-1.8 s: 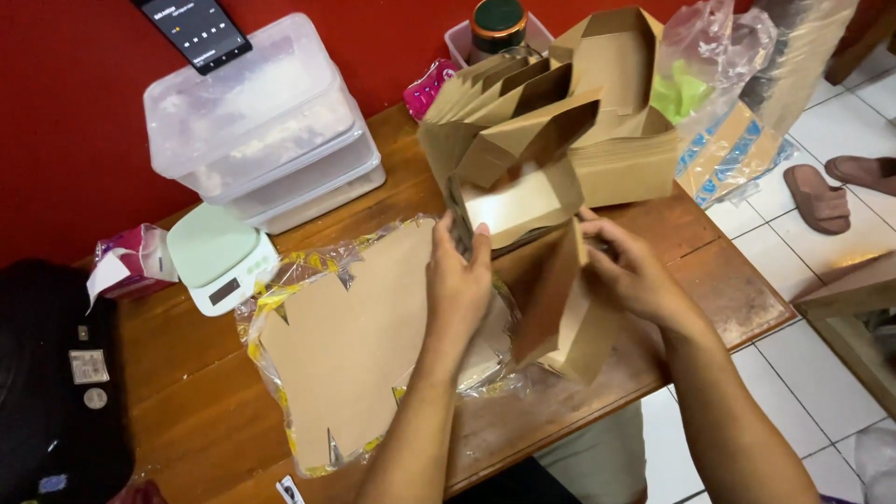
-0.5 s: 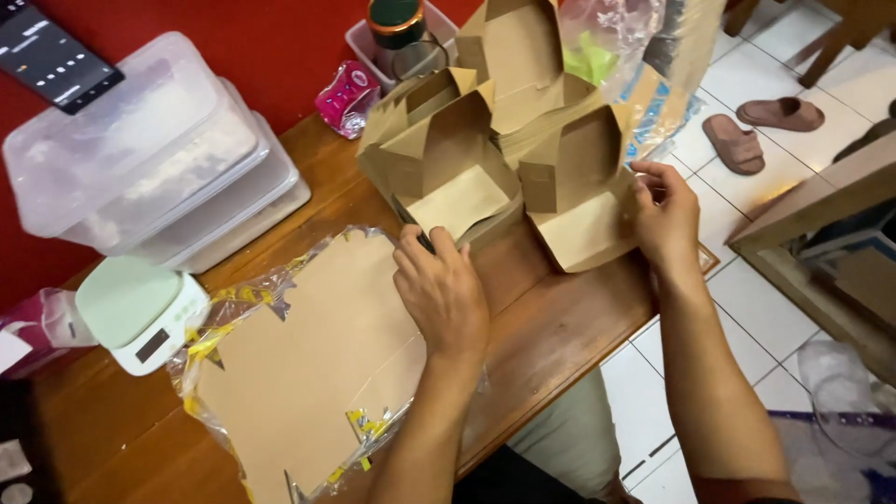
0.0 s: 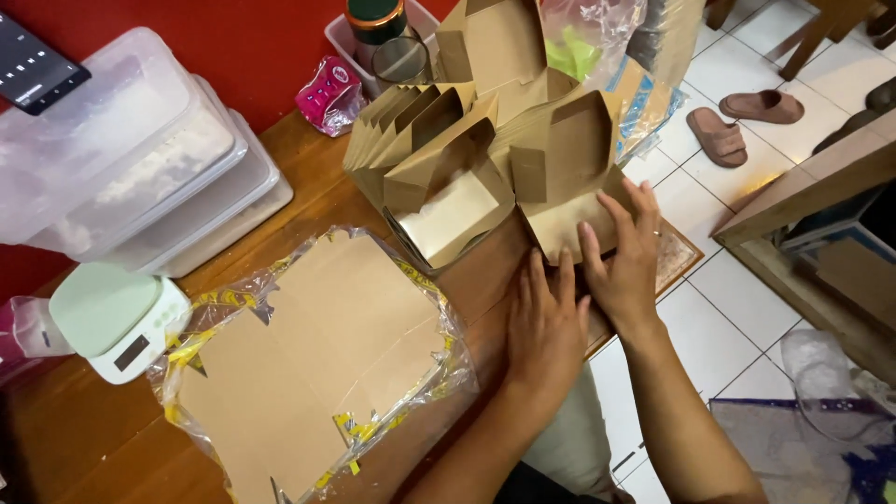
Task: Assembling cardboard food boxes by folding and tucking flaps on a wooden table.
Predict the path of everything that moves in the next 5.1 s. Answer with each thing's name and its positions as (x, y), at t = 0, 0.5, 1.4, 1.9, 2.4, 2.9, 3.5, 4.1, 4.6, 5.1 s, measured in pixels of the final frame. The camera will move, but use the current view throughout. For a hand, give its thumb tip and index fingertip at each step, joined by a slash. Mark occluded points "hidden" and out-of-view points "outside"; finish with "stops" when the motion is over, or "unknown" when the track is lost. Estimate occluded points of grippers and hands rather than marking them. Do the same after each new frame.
assembled brown cardboard food box: (571, 182) (577, 171) (594, 189) stops
fanned stack of nested cardboard boxes: (431, 175) (432, 170) (412, 161) stops
left hand: (583, 301)/(563, 254) (513, 268)/(492, 232) (454, 232)/(457, 234) (344, 401)/(340, 359) outside/(261, 482) (256, 465)/(235, 453) (280, 464)/(263, 453) (280, 417)/(210, 402) (282, 419)/(222, 403) (283, 413)/(225, 400)
right hand: (582, 226)/(600, 195) (587, 221)/(603, 195) (473, 246)/(464, 221) (394, 363)/(367, 348) (315, 476)/(298, 452) (279, 451)/(256, 417) (296, 433)/(269, 372) (246, 359)/(212, 315) (243, 356)/(197, 323) (249, 353)/(243, 356)

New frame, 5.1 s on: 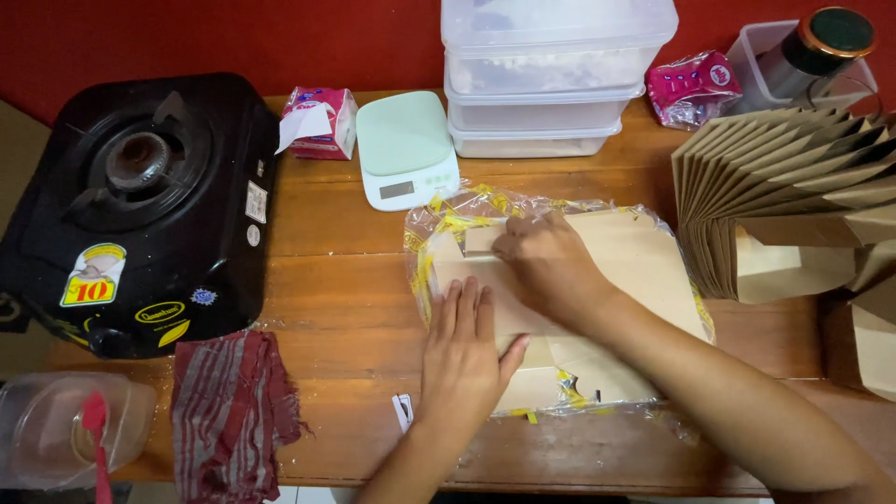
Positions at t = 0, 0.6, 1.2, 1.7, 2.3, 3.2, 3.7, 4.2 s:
left hand: (527, 335)/(487, 290) (527, 333)/(496, 263) (459, 288)/(445, 241) (450, 273)/(442, 238) (458, 275)/(444, 242) (463, 266)/(446, 260) (457, 280)/(470, 278) (485, 313)/(465, 281)
right hand: (514, 264)/(510, 264) (513, 289)/(510, 261) (492, 310)/(493, 277) (491, 332)/(500, 277) (495, 335)/(496, 279) (491, 340)/(491, 283) (492, 341)/(492, 284) (483, 338)/(484, 286)

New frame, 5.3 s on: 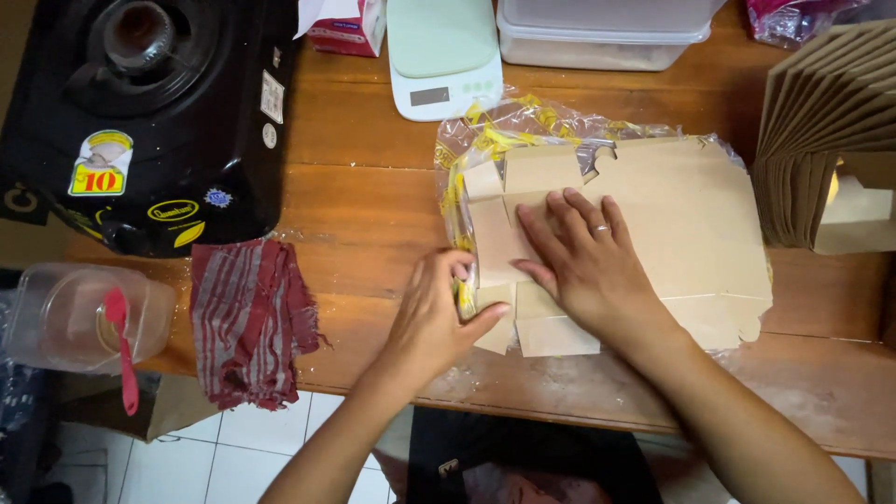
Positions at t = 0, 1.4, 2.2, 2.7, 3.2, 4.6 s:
left hand: (503, 312)/(469, 256) (572, 312)/(596, 297) (599, 349)/(596, 312) (628, 347)/(612, 311) (624, 344)/(609, 311) (603, 349)/(605, 316)
right hand: (520, 267)/(525, 214) (612, 341)/(609, 323) (598, 315)/(609, 230) (629, 243)/(631, 200) (620, 191)/(615, 156) (656, 216)/(661, 143)

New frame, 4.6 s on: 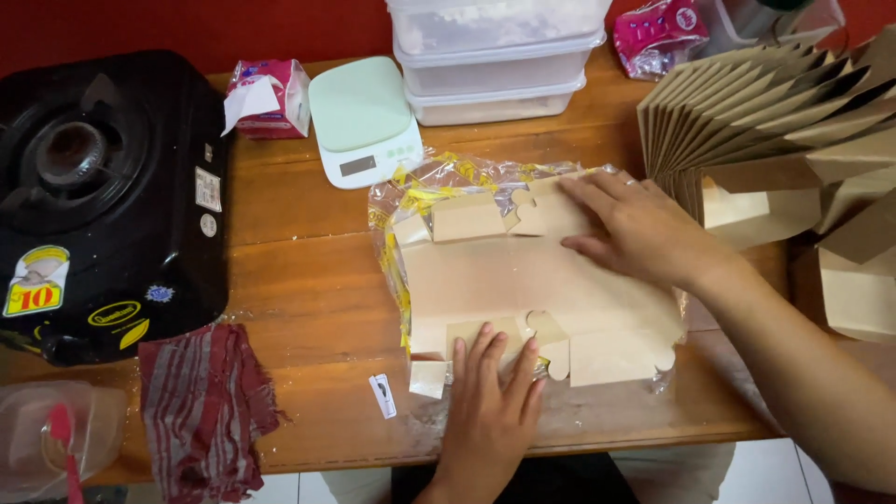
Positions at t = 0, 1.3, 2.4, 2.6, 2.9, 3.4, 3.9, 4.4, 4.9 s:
left hand: (542, 377)/(536, 346) (546, 382)/(536, 348) (544, 380)/(536, 345) (541, 380)/(536, 345) (542, 379)/(534, 345) (550, 381)/(535, 347) (550, 381)/(536, 348) (600, 398)/(596, 349) (588, 343)/(580, 309)
right hand: (569, 245)/(560, 180) (573, 231)/(568, 208) (564, 203)/(570, 200) (562, 189)/(567, 189) (582, 232)/(569, 218) (542, 279)/(558, 240) (594, 280)/(620, 242) (627, 374)/(611, 300) (620, 336)/(626, 296)

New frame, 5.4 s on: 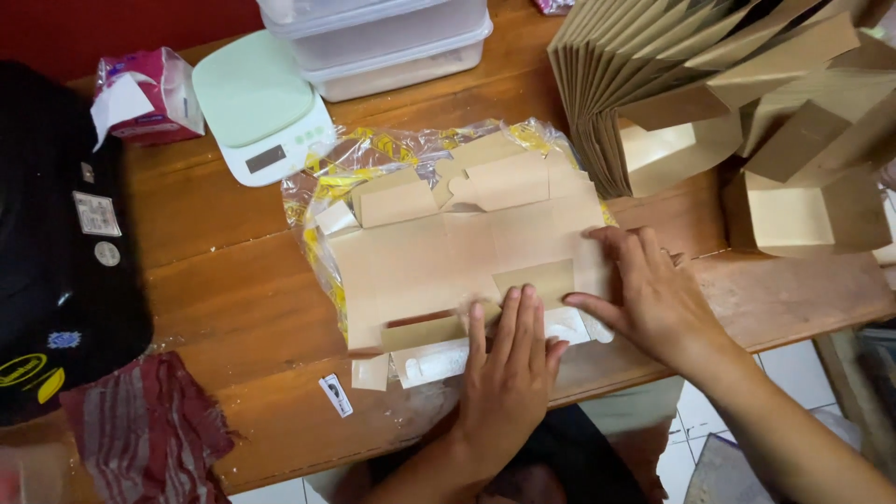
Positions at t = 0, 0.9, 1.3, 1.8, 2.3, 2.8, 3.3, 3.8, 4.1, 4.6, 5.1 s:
flat die-cut cardboard box blank: (469, 259) (458, 263) (462, 262) (465, 266) (460, 278) (456, 280) (458, 281) (459, 281) (454, 281) (457, 279) (462, 287)
left hand: (569, 340)/(541, 300) (508, 317)/(503, 324) (546, 343)/(551, 307) (578, 342)/(553, 303) (563, 360)/(548, 322) (545, 365)/(539, 341) (545, 365)/(537, 340) (546, 365)/(536, 341) (546, 363)/(536, 341) (554, 366)/(533, 338) (549, 384)/(553, 367)
right hand: (571, 303)/(598, 232) (553, 318)/(565, 316) (564, 313)/(561, 297) (595, 304)/(640, 261) (566, 230)/(564, 191) (554, 239)/(551, 202) (550, 247)/(544, 205) (560, 242)/(550, 235) (547, 261)/(543, 249) (566, 278)/(571, 248) (563, 256)/(558, 251)

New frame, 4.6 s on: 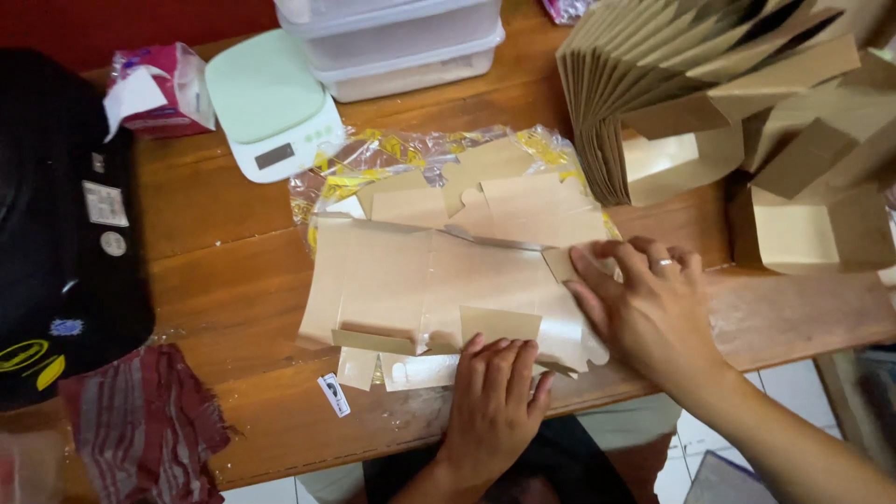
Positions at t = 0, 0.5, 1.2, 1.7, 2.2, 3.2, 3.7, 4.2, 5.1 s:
flat die-cut cardboard box blank: (459, 283) (464, 291) (485, 274) (486, 283) (496, 259) (493, 241) (506, 255) (505, 283) (510, 260)
left hand: (553, 373)/(533, 345) (547, 390)/(552, 374) (485, 396)/(488, 398) (457, 399)/(473, 379) (479, 364)/(456, 362) (510, 361)/(512, 331) (502, 376)/(474, 323) (436, 408)/(465, 351) (450, 336)/(441, 329)
right hand: (568, 285)/(574, 255) (566, 263)/(561, 258) (599, 370)/(579, 305) (594, 378)/(571, 331) (569, 352)/(564, 314) (569, 345)/(581, 286) (591, 340)/(595, 334) (617, 370)/(615, 387) (608, 358)/(573, 311)

